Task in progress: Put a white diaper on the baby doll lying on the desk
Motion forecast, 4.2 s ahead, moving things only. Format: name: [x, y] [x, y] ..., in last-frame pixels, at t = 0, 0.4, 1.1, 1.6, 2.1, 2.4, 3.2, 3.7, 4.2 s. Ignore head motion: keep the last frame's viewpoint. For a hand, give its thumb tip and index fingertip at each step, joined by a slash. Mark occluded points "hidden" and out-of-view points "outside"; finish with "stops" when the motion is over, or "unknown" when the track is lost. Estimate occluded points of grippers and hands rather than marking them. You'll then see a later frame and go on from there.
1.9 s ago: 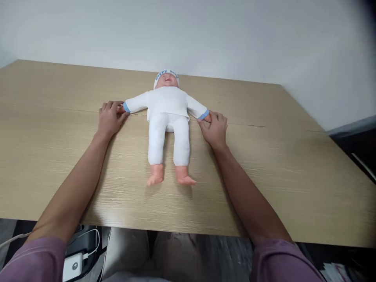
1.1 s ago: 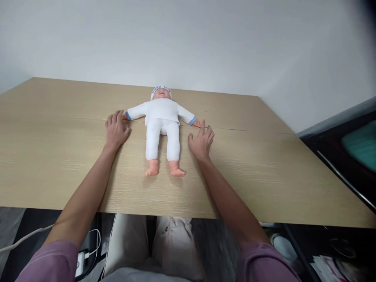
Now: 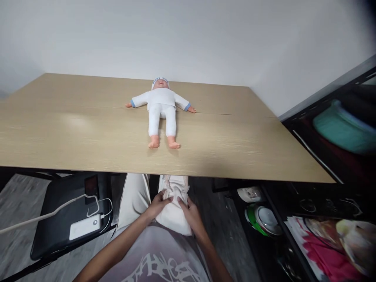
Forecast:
baby doll in white clothes: [162, 103] [162, 103] [162, 103] [162, 103] [162, 103] [162, 103] [158, 90] stops
white diaper: [175, 202] [173, 197] [160, 184] [159, 169] [160, 167] [160, 166] [160, 174] [161, 139] [161, 129]
left hand: [176, 198]/[173, 195] [167, 213]/[161, 189] [157, 191]/[146, 184] [141, 166]/[143, 166] [159, 143]/[178, 141] [165, 139]/[171, 140] [174, 103]/[175, 96] [173, 97]/[174, 92] [173, 95]/[172, 89]
right hand: [178, 196]/[178, 197] [182, 208]/[179, 198] [158, 174]/[162, 158] [148, 166]/[153, 151] [148, 166]/[153, 152] [149, 166]/[154, 151] [147, 152]/[151, 138] [150, 118]/[152, 113] [154, 117]/[155, 117]

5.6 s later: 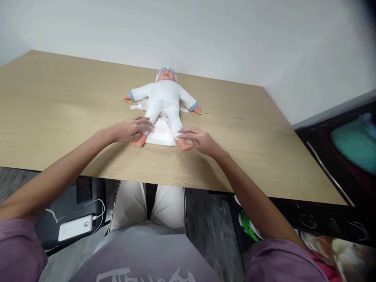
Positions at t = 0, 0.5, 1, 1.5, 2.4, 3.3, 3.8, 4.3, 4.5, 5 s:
white diaper: [161, 132] [163, 126] [166, 102] [164, 113] [165, 122] [164, 120] [163, 117] [158, 118] stops
left hand: [141, 134]/[152, 134] [150, 134]/[151, 132] [160, 85]/[155, 88] [158, 95]/[156, 103] [178, 118]/[179, 108] [177, 119]/[178, 105] [145, 108]/[141, 105] unknown
right hand: [189, 138]/[178, 139] [177, 137]/[173, 136] [177, 89]/[178, 94] [175, 99]/[175, 106] [184, 122]/[190, 126] [176, 110]/[177, 108] [180, 106]/[171, 106] [157, 107]/[155, 100] [156, 109]/[154, 97] [157, 104]/[153, 98]

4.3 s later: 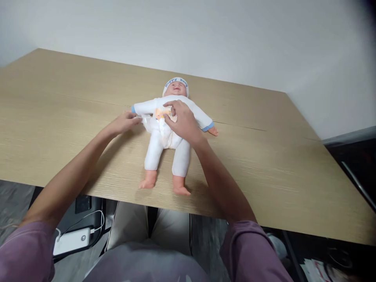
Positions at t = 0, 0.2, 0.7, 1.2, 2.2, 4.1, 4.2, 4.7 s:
white diaper: [166, 128] [165, 129] [167, 128] [168, 129] [172, 125] [171, 129] stops
right hand: [166, 115]/[164, 107] [164, 117]/[163, 104] [166, 113]/[162, 105] [180, 115]/[173, 106] [174, 143]/[175, 143] [175, 139]/[177, 145] [174, 139]/[177, 145] [177, 139]/[181, 141]

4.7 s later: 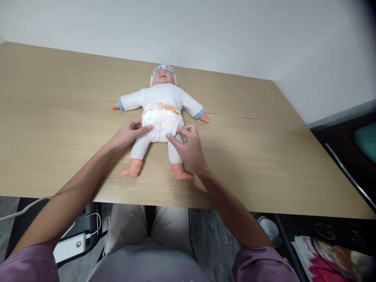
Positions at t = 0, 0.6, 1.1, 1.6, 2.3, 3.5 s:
baby doll in white clothes: [162, 108] [162, 109] [165, 109] outside [160, 278] outside
white diaper: [161, 123] [162, 123] [165, 125] [220, 276] [175, 268] outside
left hand: [155, 127]/[154, 127] [138, 113]/[131, 100] [144, 105]/[133, 100] [136, 275]/[125, 258] outside/[114, 271] outside
right hand: [168, 134]/[172, 135] [185, 116]/[191, 103] [185, 102]/[191, 102] [211, 204]/[203, 183] [179, 227]/[174, 215] [169, 252]/[163, 249]

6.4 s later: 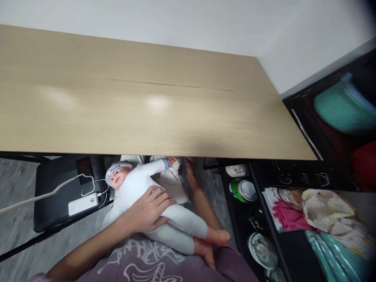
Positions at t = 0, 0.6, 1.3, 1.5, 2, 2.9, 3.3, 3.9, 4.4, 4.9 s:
baby doll in white clothes: [148, 200] [147, 203] [158, 204] [162, 177] [161, 140] [156, 79] [155, 77] [155, 74] stops
left hand: [170, 217]/[175, 203] [136, 208]/[137, 201] [120, 211]/[113, 198] [128, 172]/[124, 156] [136, 127]/[127, 120] [138, 72]/[129, 70] [136, 74]/[127, 69] [131, 81]/[112, 69] [154, 193]/[154, 188] [169, 180]/[167, 181]
right hand: [185, 156]/[185, 158] [150, 172]/[147, 168] [176, 182]/[169, 164] [188, 156]/[189, 144] [184, 128]/[188, 121] [175, 76]/[181, 75] [181, 80]/[187, 76] [182, 97]/[194, 84] [184, 167]/[185, 154] [171, 177]/[173, 177]

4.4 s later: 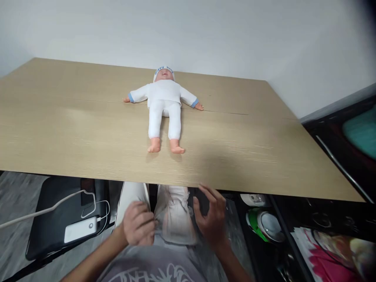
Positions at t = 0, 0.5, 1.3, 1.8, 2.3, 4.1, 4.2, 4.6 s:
baby doll in white clothes: [164, 99] [164, 99] [164, 99] [164, 99] [164, 99] [177, 89] [168, 93] [163, 99]
white diaper: [175, 213] [175, 213] [162, 198] [160, 199] [159, 178] [165, 131] [165, 134] [165, 134]
left hand: [158, 231]/[159, 223] [176, 213]/[173, 210] [158, 213]/[155, 198] [160, 209]/[155, 199] [142, 185]/[142, 183] [181, 99]/[185, 90] [179, 108]/[183, 98] [165, 133]/[169, 119]
right hand: [194, 200]/[196, 185] [179, 208]/[180, 206] [167, 209]/[164, 189] [171, 198]/[177, 175] [150, 177]/[155, 156] [156, 111]/[158, 108] unknown

